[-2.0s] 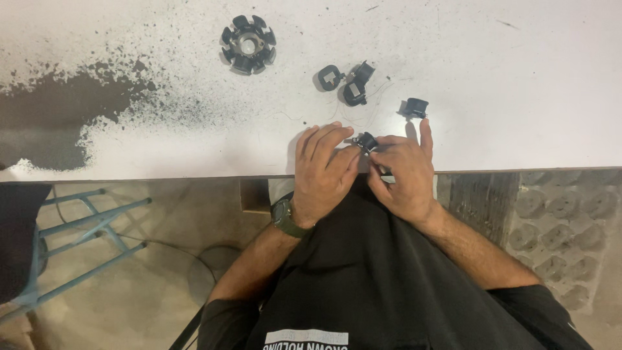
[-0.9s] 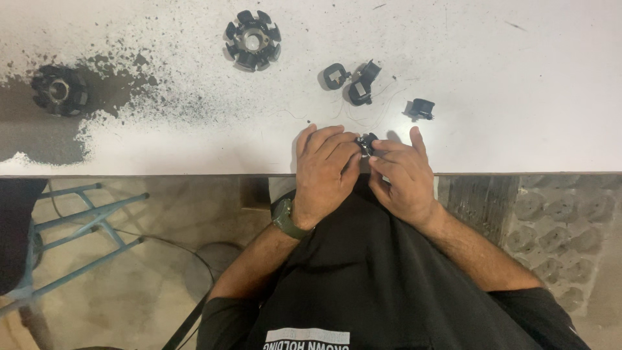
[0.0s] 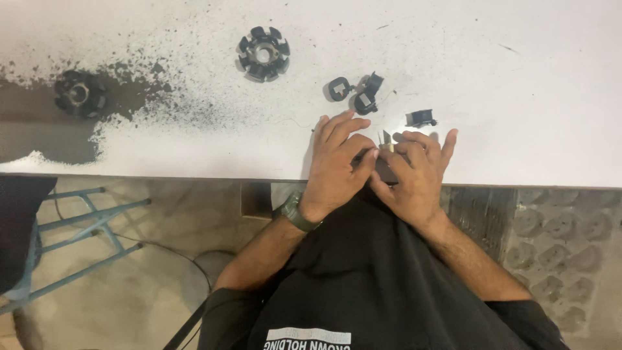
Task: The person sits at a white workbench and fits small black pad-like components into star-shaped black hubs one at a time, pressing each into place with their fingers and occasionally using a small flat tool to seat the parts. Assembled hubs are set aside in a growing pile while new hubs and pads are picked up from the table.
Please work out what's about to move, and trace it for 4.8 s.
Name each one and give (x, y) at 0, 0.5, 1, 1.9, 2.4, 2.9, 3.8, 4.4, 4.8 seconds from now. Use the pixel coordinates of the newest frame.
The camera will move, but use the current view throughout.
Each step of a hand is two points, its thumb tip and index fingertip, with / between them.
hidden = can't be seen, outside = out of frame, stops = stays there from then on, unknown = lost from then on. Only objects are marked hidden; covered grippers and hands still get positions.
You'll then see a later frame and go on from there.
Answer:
small black bobbin-shaped component: (363, 156) (374, 157) (372, 158) (371, 159) (372, 160) (372, 160) (371, 135) (371, 135) (383, 126)
bunch of three small black components: (358, 93) (358, 93) (358, 93) (358, 93) (358, 93) (358, 93) (358, 93) (371, 46) outside
small flat blade with yellow tape: (387, 144) (386, 145) (387, 146) (398, 154) (391, 189) (391, 190) (438, 119) (411, 112) (398, 102)
left hand: (374, 154)/(368, 148) (362, 163)/(362, 152) (359, 168)/(361, 162) (357, 163)/(351, 160) (360, 167)/(355, 165) (360, 168)/(356, 165) (243, 135)/(236, 127) (388, 65)/(393, 44) outside
right hand: (374, 170)/(382, 154) (371, 171)/(381, 155) (370, 172)/(381, 156) (383, 169)/(388, 163) (377, 178)/(381, 171) (375, 177)/(377, 172) (403, 152)/(420, 125) (386, 149)/(399, 123) (375, 140)/(387, 112)

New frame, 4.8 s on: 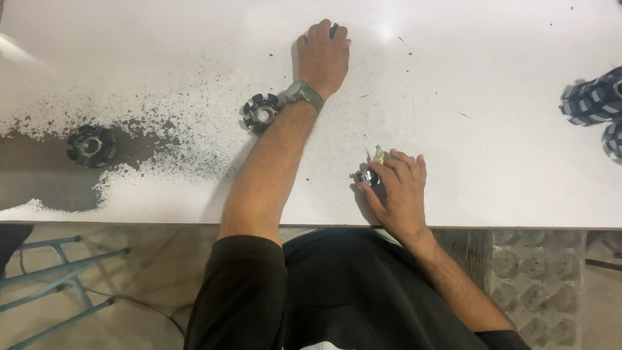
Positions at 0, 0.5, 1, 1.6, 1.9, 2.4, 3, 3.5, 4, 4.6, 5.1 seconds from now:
small black bobbin-shaped component: (367, 177) (380, 169) (580, 18) hidden hidden hidden hidden hidden hidden hidden hidden
bunch of three small black components: (332, 32) (325, 56) stops
small flat blade with yellow tape: (378, 157) (379, 150) (526, 71) (326, 148) (320, 204) (398, 166) (329, 201) (372, 164) (381, 164) (386, 164) (302, 173)
left hand: (356, 34)/(350, 20) (357, 140)/(350, 105) (325, 197)/(317, 179) (272, 196)/(260, 181) (237, 197)/(235, 185) (326, 195)/(310, 161) (248, 200)/(233, 180) (347, 219)/(331, 180) (373, 223)/(366, 241) (381, 171)/(380, 153) (306, 181)/(301, 172)
right hand: (360, 188)/(370, 165) (373, 181)/(376, 157) (513, 69)/(535, 52) (322, 201)/(323, 163) (334, 237)/(325, 215) (389, 188)/(395, 169) (335, 221)/(328, 216) (381, 207)/(369, 166) (342, 221)/(350, 205) (402, 163)/(400, 150) (351, 217)/(353, 212)

